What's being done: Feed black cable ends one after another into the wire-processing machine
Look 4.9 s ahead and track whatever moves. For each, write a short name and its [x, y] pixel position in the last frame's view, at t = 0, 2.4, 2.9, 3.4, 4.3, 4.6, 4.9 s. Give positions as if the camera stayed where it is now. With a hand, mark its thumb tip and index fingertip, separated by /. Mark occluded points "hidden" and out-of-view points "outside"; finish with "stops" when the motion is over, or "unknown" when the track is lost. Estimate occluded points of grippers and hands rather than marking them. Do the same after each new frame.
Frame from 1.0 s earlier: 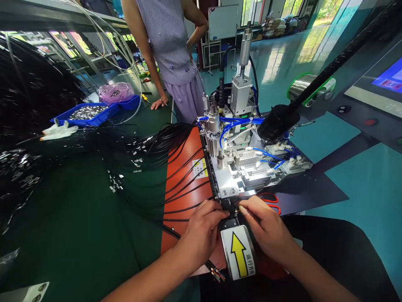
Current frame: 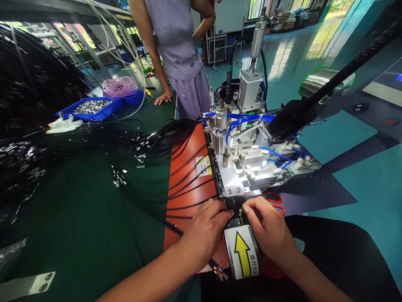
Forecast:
black cable with stripped end: [181, 217] [190, 205] stops
black cable with stripped end: [175, 228] hidden [180, 218] [206, 227] [184, 218] stops
right hand: [246, 205]/[245, 213] [306, 225]/[295, 208] unknown

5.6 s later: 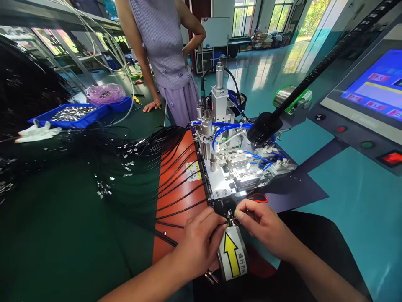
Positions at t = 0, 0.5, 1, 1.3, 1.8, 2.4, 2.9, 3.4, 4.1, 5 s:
black cable with stripped end: [174, 225] [175, 220] [175, 219] [175, 218] [176, 216] [169, 221] [169, 221] stops
right hand: [236, 211]/[239, 223] [236, 221]/[238, 232] unknown

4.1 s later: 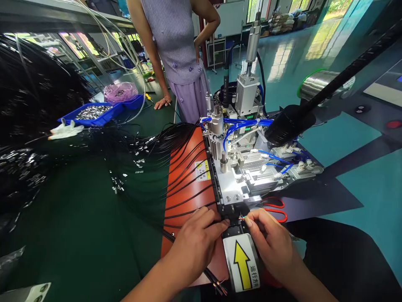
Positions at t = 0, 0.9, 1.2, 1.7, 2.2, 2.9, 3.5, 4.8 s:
black cable with stripped end: [174, 226] [175, 226] [175, 226] [174, 226] [174, 225] [187, 213] stops
black cable with stripped end: [169, 236] [169, 236] [169, 236] [169, 236] [167, 236] [182, 225] [178, 231] [179, 231]
black cable with stripped end: [168, 237] [168, 237] [168, 237] [168, 237] [167, 237] [180, 226] [177, 232] [178, 232]
left hand: [220, 229]/[232, 225] [220, 229]/[232, 226] [220, 230]/[233, 226] [218, 228]/[227, 223] [211, 230]/[223, 217] [224, 244]/[238, 235] [226, 242]/[235, 236] [230, 241]/[234, 239]
right hand: [247, 220]/[248, 228] [250, 219]/[242, 216] [248, 216]/[245, 222] [250, 215]/[249, 224] [212, 268]/[210, 278] [247, 248]/[236, 238] [254, 240]/[250, 231] [256, 246]/[248, 237]

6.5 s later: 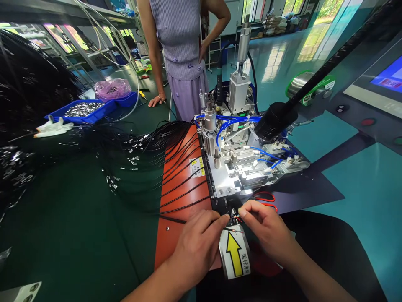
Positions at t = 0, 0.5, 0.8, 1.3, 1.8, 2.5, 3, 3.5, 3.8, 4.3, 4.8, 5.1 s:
left hand: [220, 228]/[230, 218] [217, 224]/[230, 216] [217, 222]/[228, 216] [217, 221]/[227, 215] [218, 222]/[227, 215] [219, 223]/[229, 218] [220, 224]/[229, 218] [220, 224]/[228, 218] [219, 225]/[228, 219] [218, 224]/[228, 219] [213, 221]/[220, 218] [214, 221]/[221, 219]
right hand: [240, 208]/[242, 222] [237, 205]/[240, 217] [237, 205]/[239, 217] [237, 205]/[239, 217] [240, 215]/[238, 218] [241, 210]/[241, 219] [238, 207]/[232, 206] [240, 208]/[238, 213] [239, 208]/[239, 216] [239, 204]/[239, 214] [237, 205]/[239, 217] [237, 205]/[239, 217]

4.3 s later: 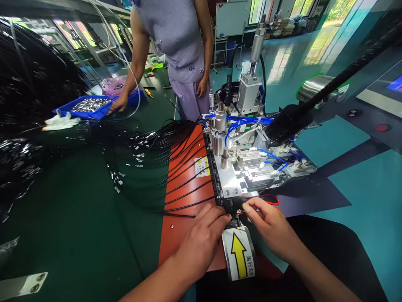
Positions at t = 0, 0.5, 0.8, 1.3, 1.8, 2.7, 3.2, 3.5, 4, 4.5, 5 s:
black cable with stripped end: [181, 216] [177, 216] [178, 215] [177, 216] [187, 205] stops
black cable with stripped end: [180, 216] [176, 217] [177, 216] [174, 226] [180, 223] stops
left hand: [223, 225]/[233, 219] [218, 221]/[225, 218] [220, 221]/[226, 219] [209, 244]/[225, 216] [225, 225]/[234, 218] [229, 224]/[236, 218] [229, 225]/[237, 220] [229, 226]/[237, 221] [230, 227]/[236, 227] stops
right hand: [244, 205]/[244, 215] [242, 207]/[244, 218] [242, 206]/[243, 218] [246, 262]/[234, 249] [250, 230]/[247, 219] [252, 234]/[246, 216] [252, 237]/[244, 218] [247, 227]/[245, 228] [245, 226]/[241, 229] [254, 226]/[251, 217] [254, 232]/[247, 221]

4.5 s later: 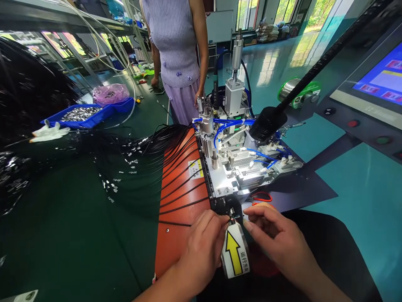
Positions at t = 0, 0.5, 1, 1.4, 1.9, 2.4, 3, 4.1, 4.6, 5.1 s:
right hand: [247, 223]/[244, 214] [246, 228]/[239, 218] [243, 228]/[238, 220] [247, 217]/[242, 212] [245, 223]/[239, 217] [245, 225]/[238, 218] [239, 224]/[235, 222] [240, 225]/[236, 227] [239, 220]/[238, 225] [240, 217]/[239, 221]

